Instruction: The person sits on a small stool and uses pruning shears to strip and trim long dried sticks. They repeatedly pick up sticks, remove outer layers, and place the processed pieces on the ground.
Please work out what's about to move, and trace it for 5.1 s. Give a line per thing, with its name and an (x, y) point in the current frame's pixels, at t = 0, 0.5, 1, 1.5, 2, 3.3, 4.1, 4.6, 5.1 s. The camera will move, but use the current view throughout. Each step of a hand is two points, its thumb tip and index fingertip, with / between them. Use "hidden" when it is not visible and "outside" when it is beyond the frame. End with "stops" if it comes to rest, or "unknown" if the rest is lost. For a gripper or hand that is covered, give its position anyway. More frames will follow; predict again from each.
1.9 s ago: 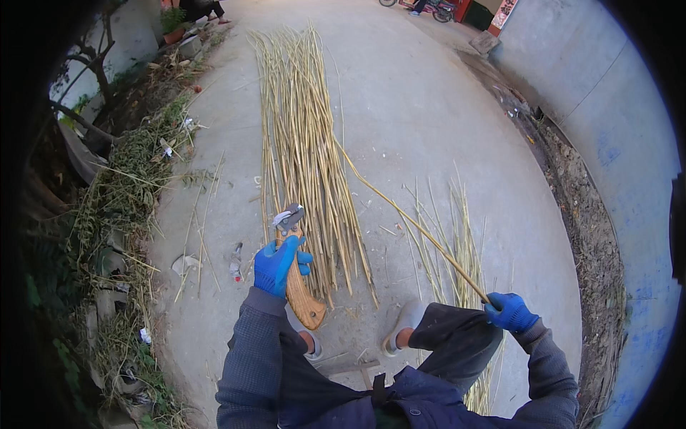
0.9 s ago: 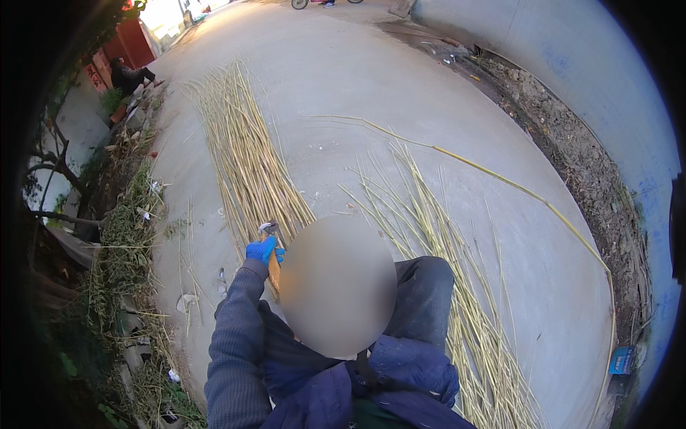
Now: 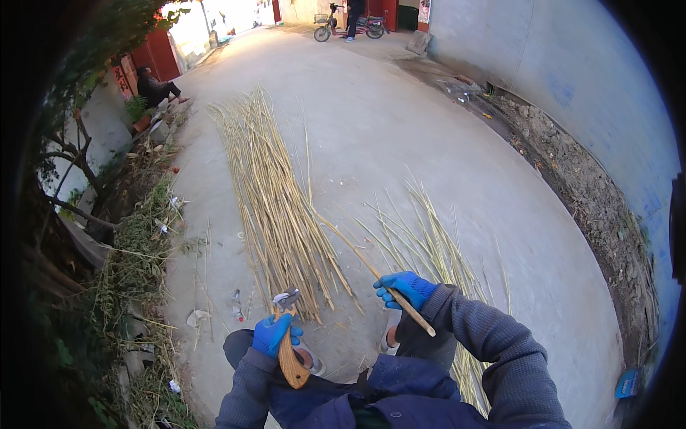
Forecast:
wooden-handled pruning shears: (285, 337) (306, 388) (312, 390) (321, 401) (330, 407) (352, 331) (392, 306) (376, 271) (396, 316)
long dried stick: (338, 233) (314, 231) (310, 238) (325, 242) (360, 246) (341, 215) (393, 245) (404, 266) (401, 247)
left hand: (288, 314)/(294, 317) (315, 374)/(325, 379) (324, 377)/(328, 379) (336, 390)/(337, 391) (346, 399)/(341, 400) (364, 310)/(369, 319) (404, 285)/(404, 288) (385, 248)/(385, 251) (411, 295)/(412, 299)
right hand: (383, 280)/(376, 286) (333, 264)/(321, 268) (319, 274)/(310, 277) (331, 276)/(321, 285) (360, 281)/(350, 289) (371, 314)/(373, 329) (421, 314)/(415, 322) (478, 388)/(467, 394) (438, 331)/(429, 342)

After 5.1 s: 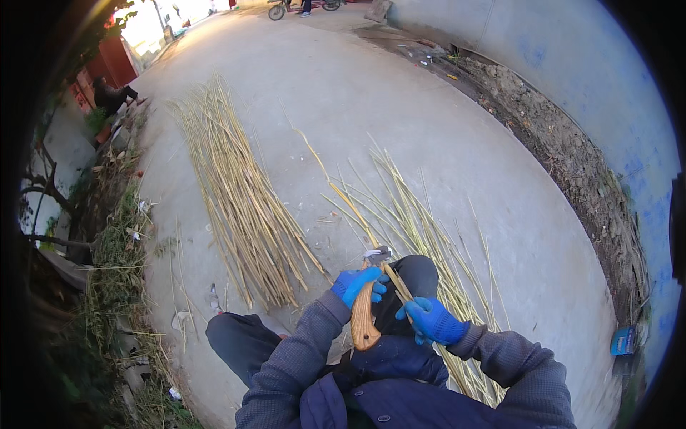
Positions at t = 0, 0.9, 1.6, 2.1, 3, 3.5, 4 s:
wooden-handled pruning shears: (364, 294) (353, 270) (258, 236) (250, 241) (276, 297) (276, 289) (276, 307)
long dried stick: (359, 220) (328, 190) (218, 166) (266, 217) (215, 211) (216, 226) (200, 219)
dried stalk sheath: hidden hidden hidden (526, 383) (512, 242) (187, 257) (166, 294)
left hand: (376, 270)/(379, 273) (360, 245)/(363, 246) (258, 213)/(263, 212) (255, 215)/(256, 206) (276, 270)/(281, 271) (277, 290)/(285, 289) (272, 284)/(281, 283)
right hand: (409, 306)/(402, 319) (433, 323)/(434, 319) (481, 367)/(486, 371) (460, 362)/(465, 366) (436, 296)/(434, 289) (191, 376)/(165, 371) (288, 297)/(286, 279)

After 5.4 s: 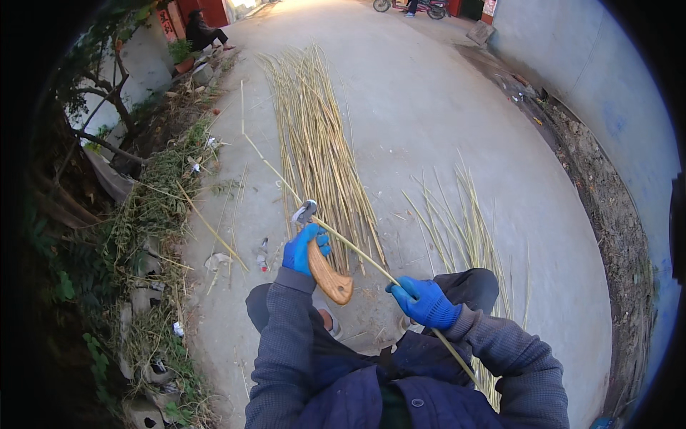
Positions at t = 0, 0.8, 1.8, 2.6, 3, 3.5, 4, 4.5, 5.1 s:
wooden-handled pruning shears: (314, 252) (200, 228) (306, 237) (342, 265) (336, 269) (325, 249) (326, 252) (321, 248) (329, 249)
long dried stick: (338, 236) (496, 278) (518, 367) hidden hidden hidden hidden hidden hidden
long dried stick: hidden hidden hidden hidden (360, 187) (360, 199) (360, 184) (408, 153) (534, 172)
left hand: (317, 228)/(324, 228) (205, 206)/(215, 206) (327, 217)/(329, 220) (359, 252)/(360, 258) (346, 255)/(349, 261) (332, 246)/(334, 250) (334, 245)/(337, 247) (328, 229)/(330, 232) (340, 230)/(341, 233)
right hand: (395, 292)/(395, 289) (550, 342)/(552, 333) outside (373, 229)/(365, 225) (374, 247)/(368, 250) (378, 265)/(386, 262) (379, 244)/(383, 247) (469, 224)/(477, 230) (551, 298)/(544, 303)

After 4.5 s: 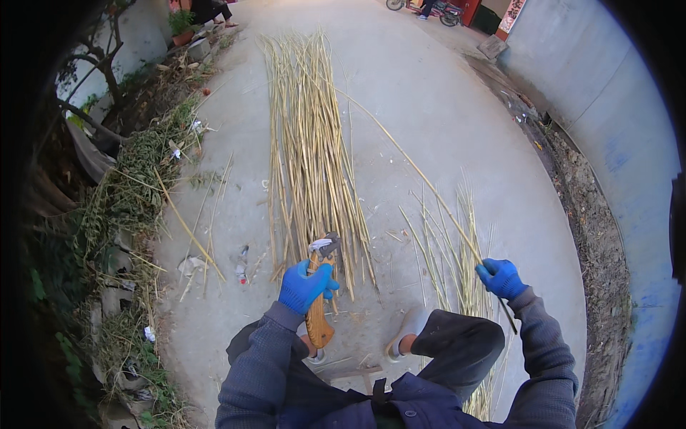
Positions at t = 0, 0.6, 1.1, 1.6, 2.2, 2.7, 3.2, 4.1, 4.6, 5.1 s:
wooden-handled pruning shears: (317, 287) (326, 287) (381, 403) (379, 408) (377, 411) (383, 334) (316, 244) (300, 255) (361, 310) (322, 289)
long dried stick: (423, 178) (557, 227) (484, 209) (474, 212) (478, 217) (408, 205) (370, 262) (352, 266) (390, 290) (406, 333)
left hand: (327, 266)/(328, 267) (341, 267)/(340, 267) (399, 404)/(396, 398) (402, 410)/(398, 404) (395, 411)/(390, 401) (410, 319)/(405, 314) (330, 215)/(333, 214) (306, 228)/(310, 226) (368, 282)/(369, 279) (327, 259)/(331, 255)
right hand: (480, 269)/(486, 275) (547, 352)/(539, 354) (493, 259)/(472, 258) (486, 267)/(458, 262) (504, 263)/(472, 252) (443, 310)/(437, 285) (459, 404)/(455, 395) (463, 418)/(458, 412) (410, 338)/(406, 338) (435, 385)/(428, 370)

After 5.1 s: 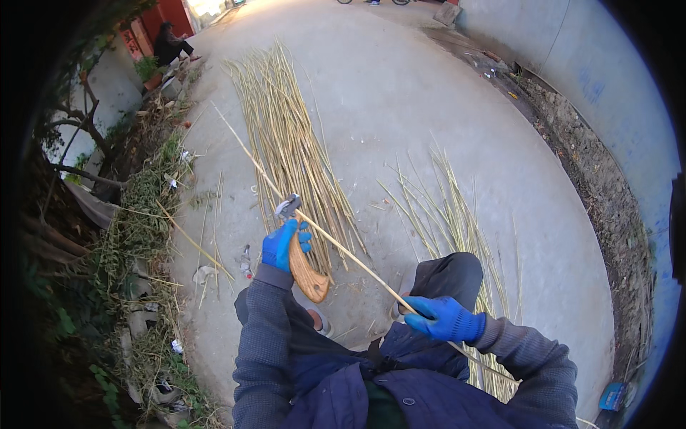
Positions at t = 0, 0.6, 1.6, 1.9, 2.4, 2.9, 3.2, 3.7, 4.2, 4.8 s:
wooden-handled pruning shears: (296, 249) (214, 235) (285, 242) (278, 244) (288, 241) (290, 237) (289, 238) (280, 245) (324, 339) (324, 343)
long dried stick: (370, 271) (382, 313) (521, 344) hidden hidden hidden hidden hidden hidden hidden
thin dried stick: hidden hidden hidden hidden hidden (318, 152) (321, 149) (316, 126) (334, 168) (319, 200)
left hand: (292, 221)/(300, 221) (208, 216)/(212, 213) (290, 217)/(296, 219) (283, 217)/(292, 221) (290, 217)/(297, 223) (293, 227)/(296, 238) (292, 230)/(297, 232) (282, 223)/(287, 226) (342, 322)/(345, 326) (339, 329)/(344, 334)
right hand: (411, 320)/(404, 308) (485, 355)/(480, 344) (521, 405)/(523, 407) (538, 428)/(543, 425) (429, 221)/(435, 219) (354, 245)/(364, 240) (364, 239)/(369, 241) (373, 213)/(368, 221) (357, 235)/(350, 244) (343, 276)/(334, 283)

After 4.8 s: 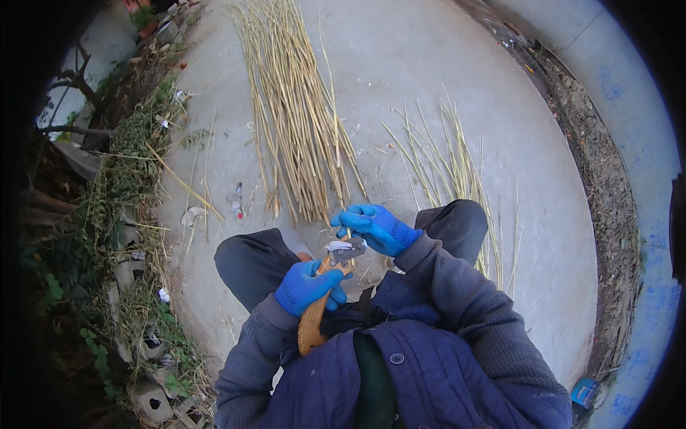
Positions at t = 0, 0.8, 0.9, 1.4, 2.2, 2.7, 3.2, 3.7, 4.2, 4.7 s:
wooden-handled pruning shears: (322, 290) (320, 310) (319, 309) (319, 310) (319, 309) (319, 306) (323, 307) (322, 304) (318, 294) (341, 269)
thin dried stick: (334, 118) (339, 142) (338, 144) (344, 148) (348, 154) (353, 156) (360, 158) (348, 155) (339, 175) (374, 150)
left hand: (339, 274)/(343, 280) (334, 295)/(343, 301) (334, 293)/(342, 300) (332, 295)/(340, 305) (334, 293)/(341, 299) (331, 292)/(344, 299) (332, 290)/(343, 296) (335, 290)/(343, 296) (328, 278)/(332, 285) (356, 250)/(359, 258)
right hand: (347, 213)/(336, 221) (349, 220)/(336, 230) (347, 227)/(334, 234) (349, 220)/(335, 227) (344, 232)/(338, 240) (344, 228)/(339, 237) (344, 232)/(341, 241) (345, 229)/(339, 234) (342, 232)/(330, 239) (368, 258)/(369, 274)

